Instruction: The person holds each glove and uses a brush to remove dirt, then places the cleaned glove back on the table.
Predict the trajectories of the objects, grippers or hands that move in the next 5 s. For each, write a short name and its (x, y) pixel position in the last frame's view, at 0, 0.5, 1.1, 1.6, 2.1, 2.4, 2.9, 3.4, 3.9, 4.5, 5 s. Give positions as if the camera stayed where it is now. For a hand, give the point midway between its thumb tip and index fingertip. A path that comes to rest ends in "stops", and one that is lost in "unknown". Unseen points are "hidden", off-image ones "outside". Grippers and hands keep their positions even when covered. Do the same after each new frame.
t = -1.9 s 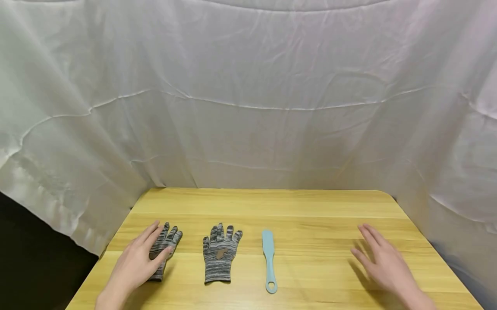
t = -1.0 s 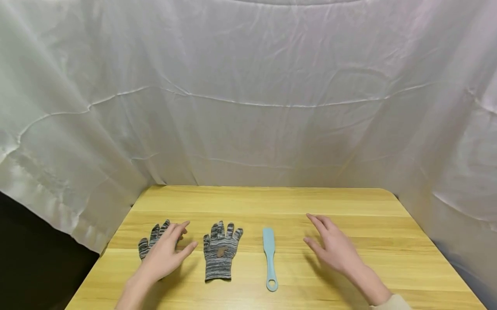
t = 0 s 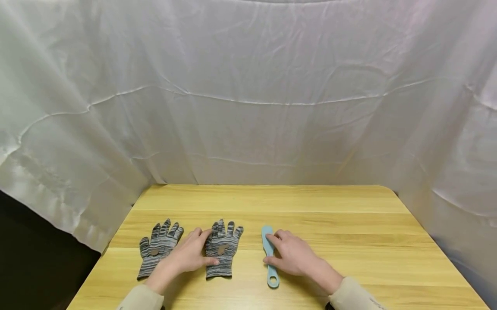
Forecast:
gray striped knit glove: (222, 249) (223, 249) (223, 248) (223, 245) (221, 241) (222, 237) (225, 225) (240, 211) (258, 209) (265, 211) (267, 211)
light blue cleaning brush: (270, 255) (270, 251) (269, 245) (272, 243) (277, 240) (280, 235) (293, 215) (287, 205) (279, 206) (272, 212) (269, 215)
left hand: (217, 245) (220, 245) (220, 241) (222, 238) (220, 236) (219, 232) (223, 218) (236, 206) (253, 203) (258, 205) (258, 206)
right hand: (267, 246) (267, 246) (270, 243) (274, 240) (279, 237) (283, 232) (294, 215) (291, 209) (283, 212) (276, 219) (273, 223)

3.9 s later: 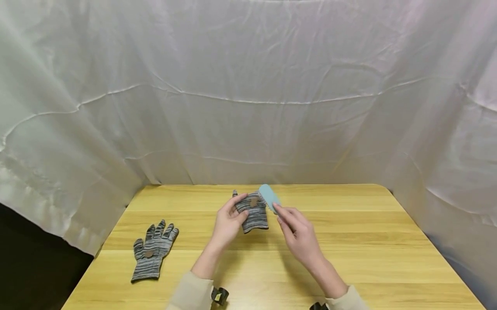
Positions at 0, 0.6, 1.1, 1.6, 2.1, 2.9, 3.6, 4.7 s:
light blue cleaning brush: (275, 206) (267, 212) (265, 215) (266, 214) (271, 211) (266, 212) (264, 216) (273, 210)
right hand: (278, 212) (272, 219) (269, 223) (270, 222) (275, 218) (271, 221) (271, 224) (279, 218)

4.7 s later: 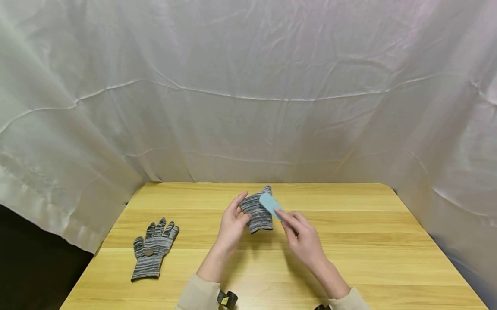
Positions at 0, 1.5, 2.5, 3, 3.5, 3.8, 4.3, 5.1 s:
light blue cleaning brush: (276, 210) (266, 215) (270, 212) (274, 210) (280, 207) (286, 205) (276, 209) (263, 216)
right hand: (281, 218) (273, 223) (278, 220) (280, 217) (285, 214) (288, 211) (280, 216) (270, 224)

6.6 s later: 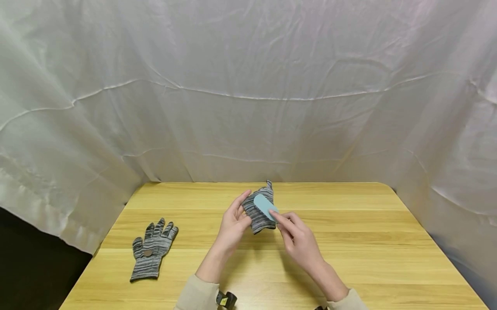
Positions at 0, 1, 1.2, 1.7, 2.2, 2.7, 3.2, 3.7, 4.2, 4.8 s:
light blue cleaning brush: (270, 212) (275, 209) (275, 209) (288, 202) (270, 211) (266, 215) (268, 212) (284, 206) (296, 196) (279, 208)
right hand: (277, 219) (281, 216) (281, 216) (292, 209) (276, 219) (273, 222) (277, 220) (289, 212) (297, 207) (272, 224)

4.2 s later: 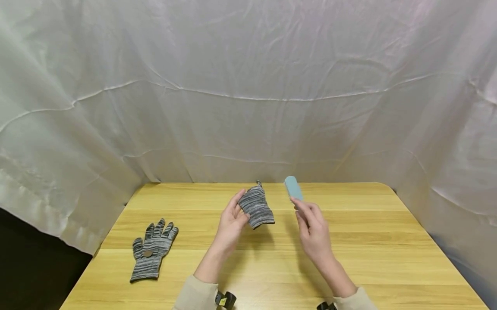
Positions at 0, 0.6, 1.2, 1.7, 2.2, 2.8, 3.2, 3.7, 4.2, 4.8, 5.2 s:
gray striped knit glove: (256, 206) (258, 207) (261, 212) (268, 212) (275, 210) (278, 208) (275, 204) (265, 199) (259, 194) (262, 206) (267, 205)
light blue cleaning brush: (296, 196) (279, 208) (276, 211) (283, 207) (298, 202) (300, 200) (298, 201) (291, 205) (289, 203) (274, 210) (270, 214)
left hand: (247, 202) (250, 204) (257, 209) (261, 207) (261, 206) (275, 213) (274, 213) (266, 207) (258, 205) stops
right hand: (296, 207) (272, 225) (272, 228) (282, 219) (294, 212) (297, 211) (296, 211) (289, 214) (297, 206) (279, 217) (275, 220)

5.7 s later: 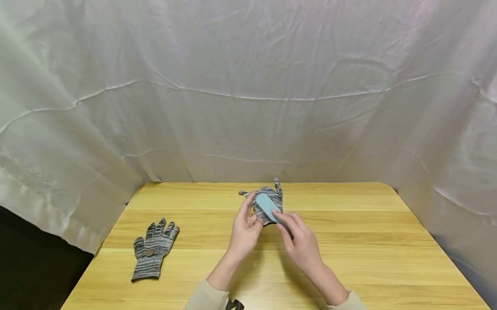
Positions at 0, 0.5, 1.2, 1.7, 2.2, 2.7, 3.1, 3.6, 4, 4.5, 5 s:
light blue cleaning brush: (273, 212) (275, 210) (284, 207) (287, 203) (273, 211) (272, 212) (273, 211) (277, 208) (280, 206) (281, 206) (290, 204)
right hand: (277, 219) (280, 217) (288, 212) (290, 210) (277, 218) (278, 219) (279, 218) (284, 215) (285, 214) (286, 214) (293, 210)

